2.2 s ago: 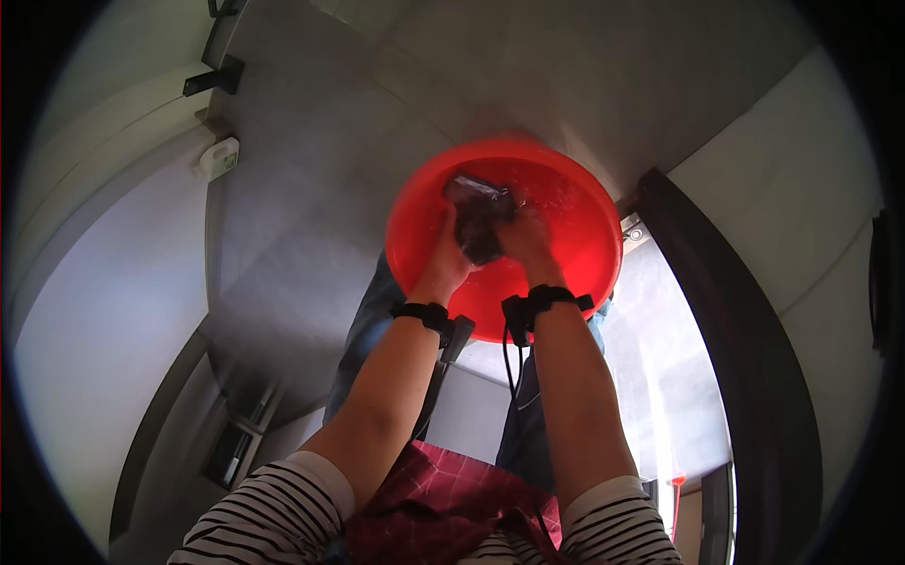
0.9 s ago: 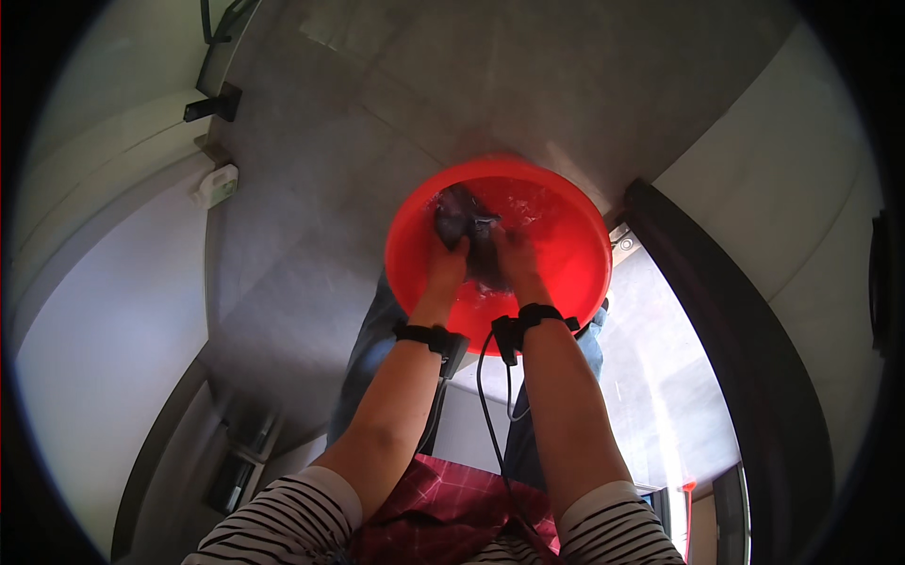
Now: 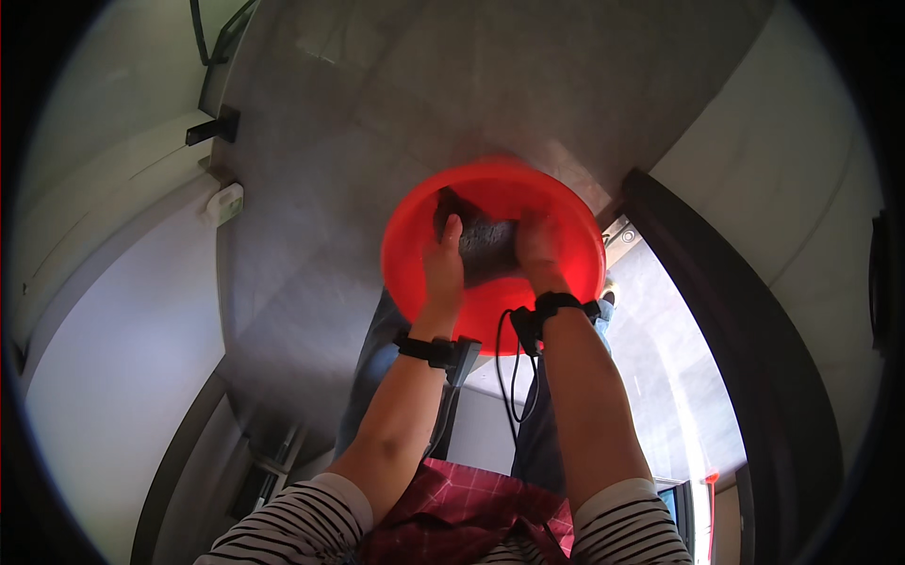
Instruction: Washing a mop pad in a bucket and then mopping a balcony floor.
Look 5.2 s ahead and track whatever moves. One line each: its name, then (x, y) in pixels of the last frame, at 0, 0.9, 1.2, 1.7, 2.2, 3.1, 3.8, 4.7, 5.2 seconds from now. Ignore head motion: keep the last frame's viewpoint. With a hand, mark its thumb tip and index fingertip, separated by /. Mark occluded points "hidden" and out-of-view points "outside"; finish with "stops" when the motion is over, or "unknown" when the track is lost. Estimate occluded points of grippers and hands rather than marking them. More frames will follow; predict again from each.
dark gray and white mop pad: (482, 242) (439, 236) (454, 232) (457, 229) (462, 233) (455, 233) (439, 240) (433, 255) (445, 248)
left hand: (451, 219)/(456, 218) (428, 242)/(445, 244) (429, 241)/(452, 236) (407, 223)/(424, 211) (440, 235)/(457, 232) (413, 220)/(430, 216) (415, 225)/(439, 218) (407, 214)/(438, 215) (426, 228)/(449, 231)
right hand: (514, 227)/(522, 217) (453, 252)/(464, 231) (436, 260)/(448, 254) (508, 210)/(526, 205) (490, 240)/(496, 222) (489, 215)/(507, 206) (413, 260)/(427, 248) (435, 236)/(441, 226) (430, 244)/(437, 240)

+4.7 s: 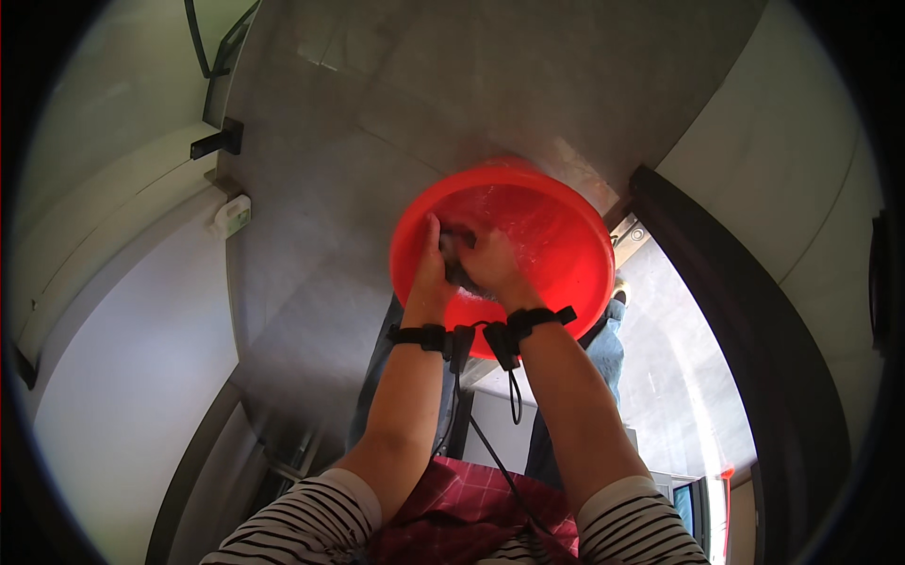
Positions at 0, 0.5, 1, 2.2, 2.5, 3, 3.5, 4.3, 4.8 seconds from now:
dark gray and white mop pad: (454, 256) (466, 249) (490, 234) (488, 240) (475, 246) (478, 242) (486, 240) (465, 258) (471, 241)
left hand: (427, 215)/(458, 215) (447, 229)/(469, 232) (456, 268)/(470, 250) (457, 220)/(463, 216) (459, 233)/(445, 217) (453, 244)/(476, 247) (453, 218)/(460, 208) (447, 238)/(468, 239) (424, 218)/(451, 213)
right hand: (456, 237)/(462, 226) (450, 245)/(458, 241) (524, 255)/(531, 238) (509, 199)/(523, 196) (495, 230)/(512, 222) (452, 259)/(456, 253) (515, 212)/(532, 204) (451, 249)/(460, 246) (517, 215)/(537, 210)

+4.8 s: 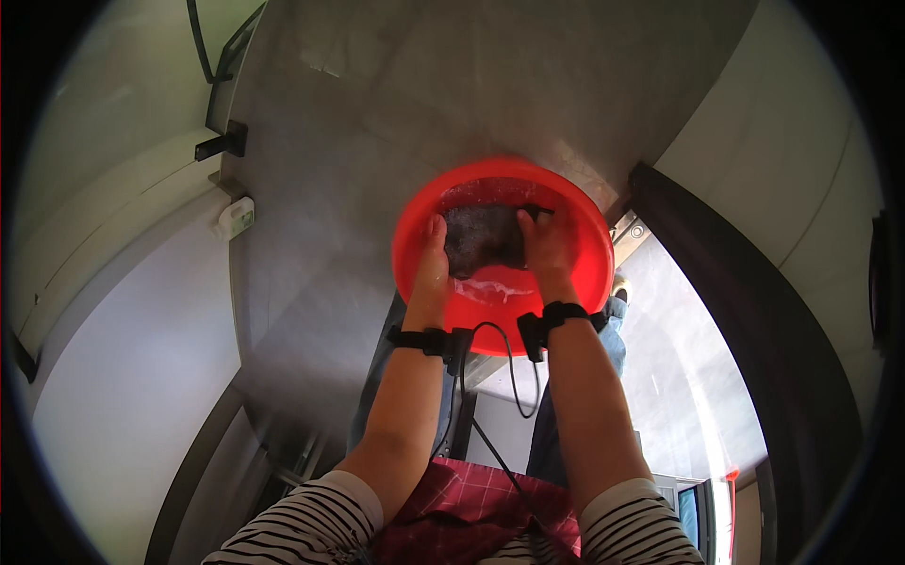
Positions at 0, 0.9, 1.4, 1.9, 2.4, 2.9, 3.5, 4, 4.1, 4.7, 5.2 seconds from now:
dark gray and white mop pad: (484, 239) (512, 253) (462, 251) (467, 244) (497, 250) (484, 253) (491, 263) (492, 246) (483, 242) (506, 265) (503, 252)
left hand: (437, 215)/(464, 211) (480, 218)/(496, 217) (444, 224)/(473, 222) (465, 230)/(483, 230) (476, 235)/(461, 213) (446, 229)/(473, 225) (479, 230)/(496, 233) (465, 225)/(488, 219) (458, 225)/(484, 222) (487, 232)/(495, 233) (474, 240)/(478, 230)
right hand: (529, 213)/(549, 208) (504, 205)/(512, 202) (475, 253)/(478, 228) (476, 228)/(480, 231) (521, 234)/(540, 215) (503, 254)/(507, 231) (495, 240)/(498, 241) (508, 226)/(515, 205) (489, 240)/(495, 214) (500, 226)/(507, 230) (530, 216)/(537, 216)

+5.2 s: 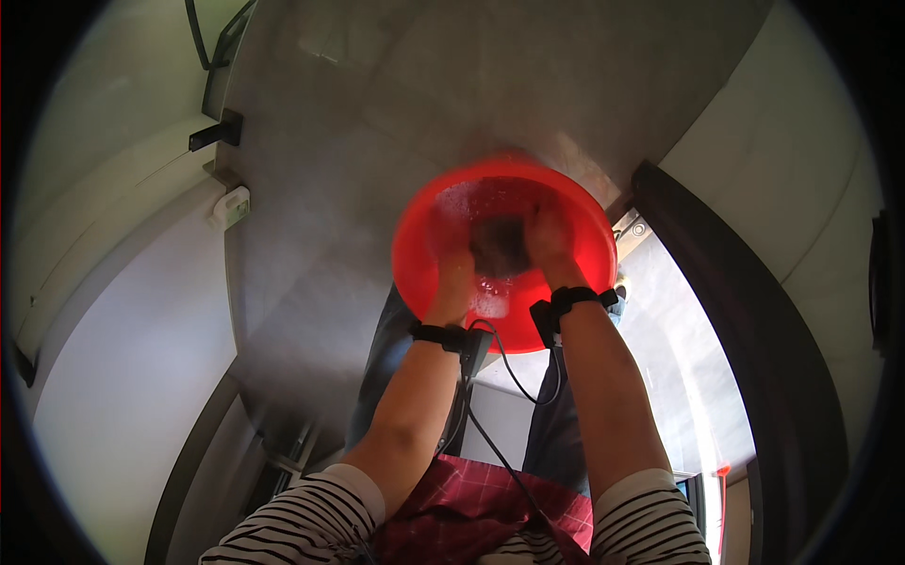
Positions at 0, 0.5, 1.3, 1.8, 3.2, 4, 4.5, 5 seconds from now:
dark gray and white mop pad: (499, 247) (505, 270) (516, 246) (504, 241) (510, 242) (495, 274) (497, 249) (513, 264)
left hand: (471, 235)/(475, 224) (460, 233)/(492, 234) (501, 228)/(511, 223) (485, 242)/(458, 207) (473, 227)/(476, 229) (473, 222)/(492, 226) (448, 218)/(469, 215) (449, 231)/(474, 226)
right hand: (527, 211)/(534, 212) (449, 260)/(461, 261) (522, 209)/(525, 215) (524, 240)/(536, 230) (529, 209)/(533, 204) (477, 215)/(486, 227) (522, 208)/(528, 208) (450, 263)/(457, 256)

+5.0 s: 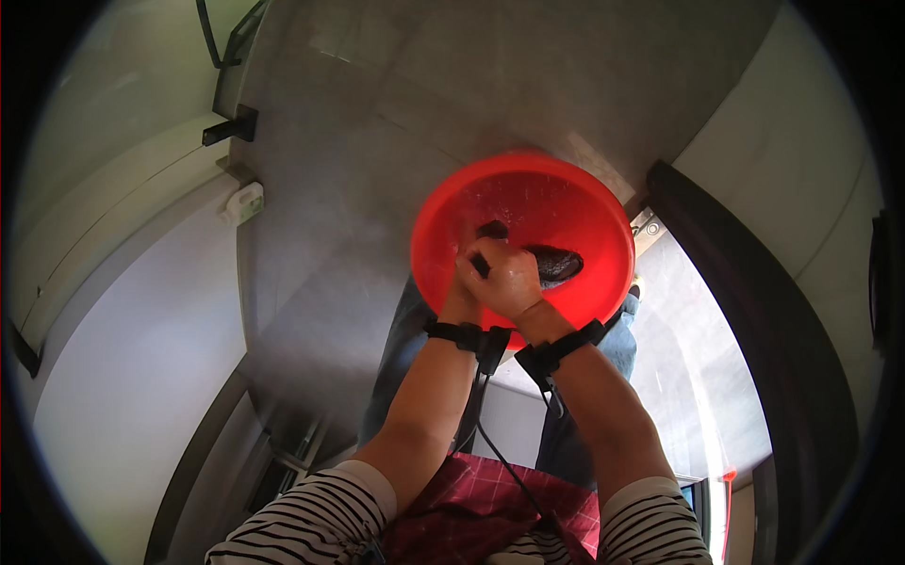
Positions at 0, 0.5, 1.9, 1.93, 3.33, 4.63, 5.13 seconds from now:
dark gray and white mop pad: (526, 260) (538, 254) (540, 252) (516, 282) (553, 222) (509, 287) (512, 305)
left hand: (462, 227)/(486, 223) (474, 232)/(486, 230) (493, 222)/(512, 227) (498, 217)/(517, 222) (492, 272)/(494, 262) (516, 294)/(527, 264) (514, 307)/(531, 297)
right hand: (464, 259)/(470, 252) (490, 227)/(495, 235) (502, 230)/(507, 240) (510, 225)/(514, 236) (551, 224)/(565, 207) (545, 318)/(555, 279) (505, 281)/(501, 226)

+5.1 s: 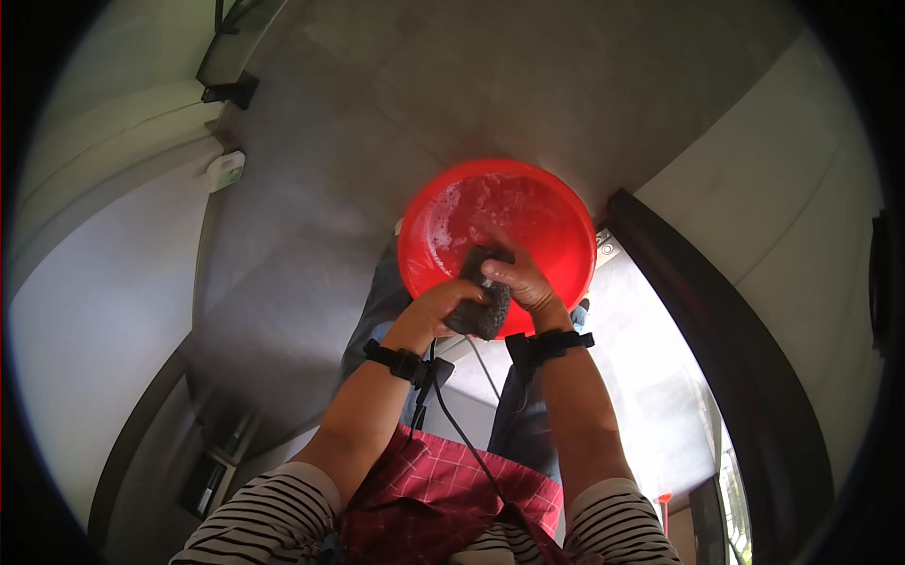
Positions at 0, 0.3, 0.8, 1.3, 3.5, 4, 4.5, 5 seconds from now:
dark gray and white mop pad: (484, 292) (489, 288) (497, 313) (496, 290) (695, 486) (700, 501) (754, 463) (774, 439)
left hand: (485, 294)/(499, 289) (490, 296)/(497, 270) (454, 265)/(509, 268) (507, 317)/(519, 289) (704, 501)/(713, 479) (728, 495)/(725, 471) (788, 450)/(777, 446) (795, 446)/(787, 442)
right hand: (483, 266)/(480, 222) (473, 258)/(482, 249) (516, 274)/(530, 271) (498, 262)/(510, 257) (706, 481)/(711, 460) (712, 508)/(714, 491) (736, 479)/(735, 466) (761, 436)/(761, 423)

